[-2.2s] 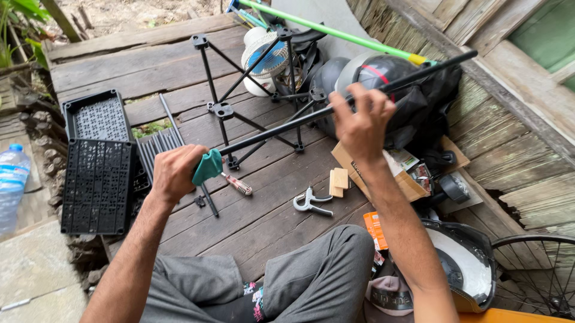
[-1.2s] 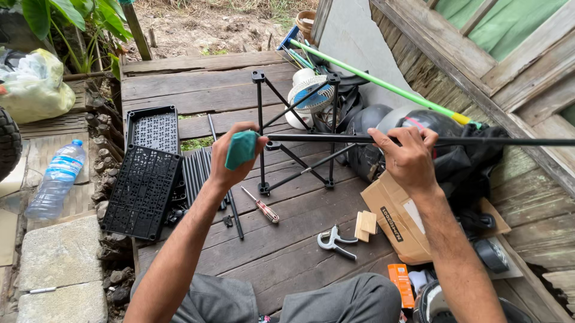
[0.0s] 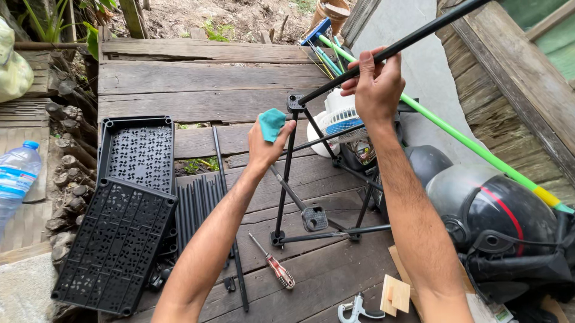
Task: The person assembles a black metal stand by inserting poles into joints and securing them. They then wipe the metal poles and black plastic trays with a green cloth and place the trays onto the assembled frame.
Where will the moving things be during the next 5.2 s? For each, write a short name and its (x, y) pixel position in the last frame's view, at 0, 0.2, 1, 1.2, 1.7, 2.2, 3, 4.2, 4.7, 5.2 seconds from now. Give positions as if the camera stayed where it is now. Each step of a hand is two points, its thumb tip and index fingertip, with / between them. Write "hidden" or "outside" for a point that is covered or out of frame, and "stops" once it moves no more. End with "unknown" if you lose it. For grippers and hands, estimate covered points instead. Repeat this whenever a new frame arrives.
green cloth: (271, 124) (279, 113) (282, 108) (278, 107) (276, 105) (277, 107) (274, 108) (274, 110) (277, 118) (268, 139)
long black metal pole: (382, 56) (368, 42) (328, 31) (323, 29) (312, 37) (319, 41) (313, 43) (312, 44) (313, 43) (307, 48)
left hand: (293, 122)/(277, 121) (300, 110)/(285, 111) (301, 109)/(287, 103) (298, 115)/(289, 113) (294, 114)/(288, 115) (292, 117)/(288, 114) (292, 117)/(287, 117) (285, 118)/(280, 115) (277, 125)/(283, 109) (281, 140)/(274, 144)
right hand: (365, 49)/(368, 54) (353, 38)/(356, 45) (306, 58)/(309, 57) (298, 71)/(298, 71) (288, 80)/(290, 82) (289, 84)/(291, 85) (288, 87)/(290, 89) (286, 95)/(288, 94) (285, 98)/(289, 94) (299, 105)/(303, 94)

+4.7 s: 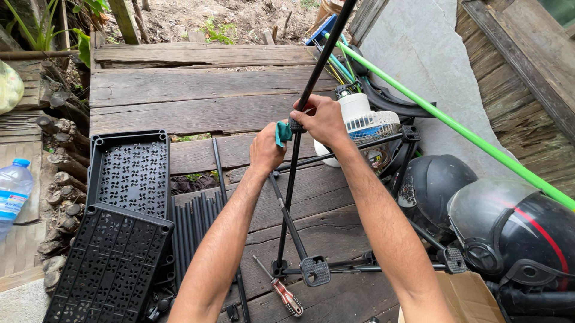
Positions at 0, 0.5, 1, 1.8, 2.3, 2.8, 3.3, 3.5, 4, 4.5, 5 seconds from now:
green cloth: (283, 133) (273, 158) (264, 224) (311, 258) (296, 244) (295, 249) (291, 225) (293, 211) (286, 200) (313, 190) (322, 172)
long black metal pole: (325, 54) (318, 60) (318, 60) (329, 113) (343, 120) (317, 95) (357, 89) (387, 99) (417, 117) (478, 129) (495, 129)
black folding stand frame: (337, 197) (332, 201) (332, 201) (338, 202) (331, 201) (324, 193) (331, 196) (340, 201) (343, 210) (367, 218) (375, 210)
left hand: (283, 141)/(289, 123) (288, 159)/(280, 162) (272, 230)/(268, 219) (327, 258)/(319, 263) (314, 242)/(303, 242) (313, 246)/(304, 239) (307, 225)/(296, 218) (309, 215)/(298, 206) (300, 201)/(290, 194) (328, 192)/(314, 179) (334, 178)/(325, 163)
right hand: (292, 113)/(296, 107) (307, 121)/(311, 107) (410, 175)/(405, 165) (399, 252)/(411, 226) (398, 248)/(400, 236) (367, 199)/(365, 194) (370, 217)/(367, 218) (371, 226)/(368, 226) (373, 246)/(368, 246) (386, 261)/(381, 259) (387, 255)/(383, 252)

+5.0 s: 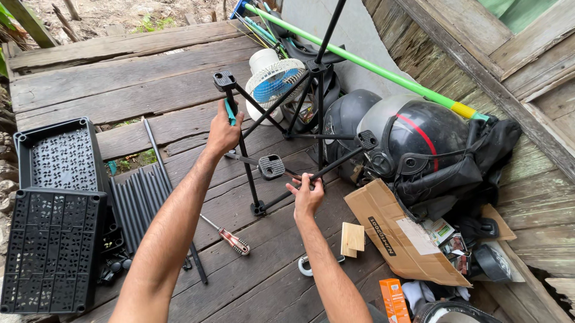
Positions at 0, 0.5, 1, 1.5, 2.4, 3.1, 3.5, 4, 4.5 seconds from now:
green cloth: (230, 111) (215, 144) (177, 208) (162, 226) (158, 204) (100, 225) (75, 198) (12, 176) (76, 216)
long black metal pole: (171, 190) (171, 190) (171, 190) (161, 187) (89, 155) (36, 217) (137, 219) (216, 228) (290, 245)
left hand: (241, 114)/(232, 104) (227, 150)/(212, 143) (187, 212)/(175, 209) (170, 224)/(165, 223) (156, 198)/(179, 197) (91, 207)/(127, 216) (24, 166)/(69, 180) outside outside/(24, 214)
right hand: (306, 174)/(305, 174) (304, 185)/(311, 184) (202, 248)/(207, 237) (191, 242)/(196, 229) (158, 234)/(169, 218) (228, 311)/(231, 283) (315, 301)/(324, 278) (386, 309)/(395, 289) (331, 295)/(339, 266)

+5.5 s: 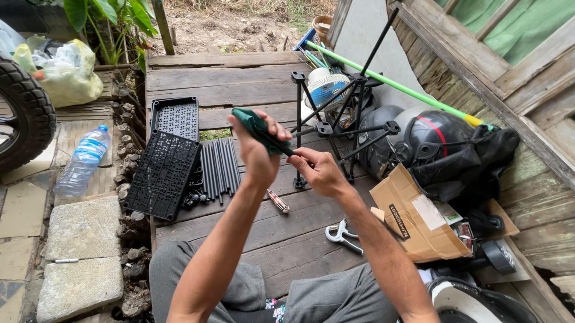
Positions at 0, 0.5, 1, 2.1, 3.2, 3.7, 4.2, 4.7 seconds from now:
green cloth: (259, 130) (226, 89) (256, 114) (246, 121) (267, 135) (262, 129) (218, 111) (264, 142)
long black metal pole: (310, 163) (273, 136) (260, 128) (230, 127) (306, 143) (375, 145) (348, 146) (282, 154)
left hand: (226, 119)/(264, 116) (204, 77)/(221, 66) (271, 107)/(266, 113) (255, 125)/(242, 120) (275, 141)/(257, 136) (275, 141)/(257, 129) (189, 92)/(224, 100) (230, 101)/(243, 126)
right hand: (290, 160)/(288, 158) (274, 142)/(267, 144) (261, 137)/(256, 128) (333, 103)/(347, 93) (304, 150)/(309, 137) (326, 147)/(329, 135) (332, 150)/(333, 137) (284, 157)/(280, 168)

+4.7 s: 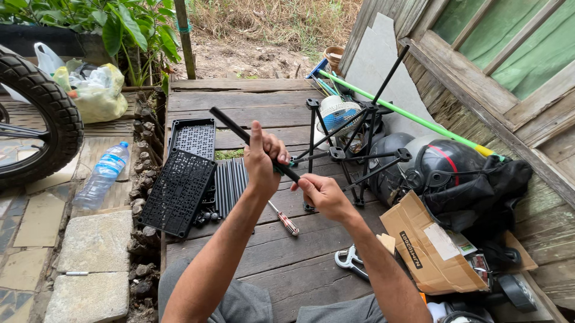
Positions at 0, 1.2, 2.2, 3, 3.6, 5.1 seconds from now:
green cloth: (280, 166) (291, 178) (321, 200) (363, 193) (390, 164) (396, 161)
long black metal pole: (296, 179) (240, 146) (431, 136) (487, 145) (499, 130) (440, 118)
left hand: (251, 126)/(261, 150) (273, 140)/(277, 164) (335, 199)/(322, 207) (376, 192)/(363, 199) (399, 167)/(389, 160) (406, 163)/(396, 158)
right hand: (298, 181)/(293, 192) (299, 184)/(304, 171) (392, 158)/(388, 157) (430, 157)/(428, 161) (458, 132)/(457, 138) (420, 132)/(422, 135)

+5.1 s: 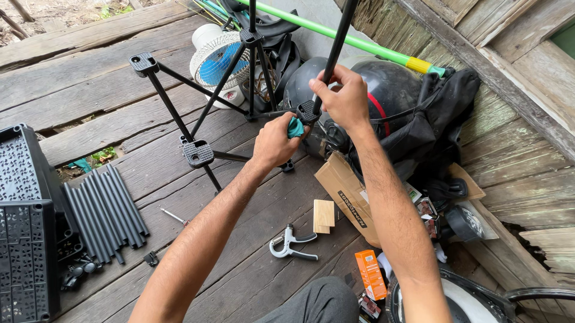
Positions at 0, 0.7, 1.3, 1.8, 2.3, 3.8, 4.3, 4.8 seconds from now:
green cloth: (296, 127) (295, 128) (298, 139) (305, 148) (307, 145) hidden hidden (296, 177)
long black metal pole: (336, 49) (336, 55) (345, 53) (340, 61) (321, 74) (325, 86) stops
left hand: (309, 129)/(297, 122) (308, 129)/(297, 123) (305, 138)/(296, 129) (309, 145)/(299, 126) (308, 141)/(305, 132) (305, 147)/(303, 139) (303, 149)/(303, 142) (302, 170)/(294, 161)
right hand: (313, 81)/(318, 84) (309, 91)/(313, 95) (307, 105)/(311, 103) (305, 107)/(310, 103) (315, 136)/(315, 124) (304, 138)/(307, 135) (302, 141)/(308, 139) (302, 143)/(309, 140)

